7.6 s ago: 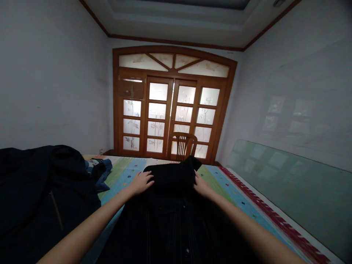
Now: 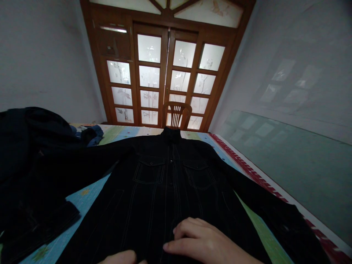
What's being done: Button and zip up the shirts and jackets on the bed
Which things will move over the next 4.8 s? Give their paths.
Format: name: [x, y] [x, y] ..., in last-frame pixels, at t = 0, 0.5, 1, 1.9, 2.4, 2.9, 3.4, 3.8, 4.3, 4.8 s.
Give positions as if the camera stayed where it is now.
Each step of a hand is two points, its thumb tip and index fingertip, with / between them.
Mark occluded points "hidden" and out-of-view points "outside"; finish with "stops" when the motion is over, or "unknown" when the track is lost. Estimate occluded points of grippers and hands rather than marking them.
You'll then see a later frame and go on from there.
black denim jacket: [171, 192] [171, 192] [171, 191] [170, 172] [169, 174] [168, 175] stops

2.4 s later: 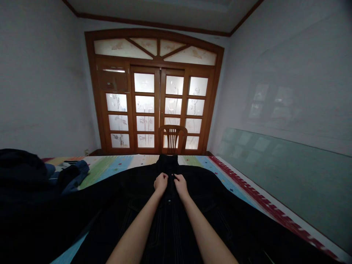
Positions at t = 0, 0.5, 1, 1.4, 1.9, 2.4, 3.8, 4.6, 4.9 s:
black denim jacket: [169, 213] [169, 215] [169, 217] stops

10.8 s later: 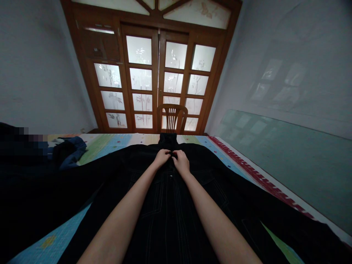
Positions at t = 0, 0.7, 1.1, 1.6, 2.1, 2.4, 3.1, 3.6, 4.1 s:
left hand: [169, 155]/[173, 155] [170, 153]/[173, 157] [167, 155]/[169, 154] [167, 159]/[168, 154] [168, 159]/[170, 151] [169, 158]/[173, 154] [168, 157]/[170, 151] [164, 156]/[166, 155] [167, 176]/[169, 178]
right hand: [174, 157]/[172, 154] [173, 158]/[170, 155] [176, 157]/[172, 154] [169, 161]/[167, 158] [171, 159]/[171, 151] [171, 157]/[172, 147] [170, 158]/[168, 148] [167, 159]/[168, 150] [172, 171]/[172, 161]

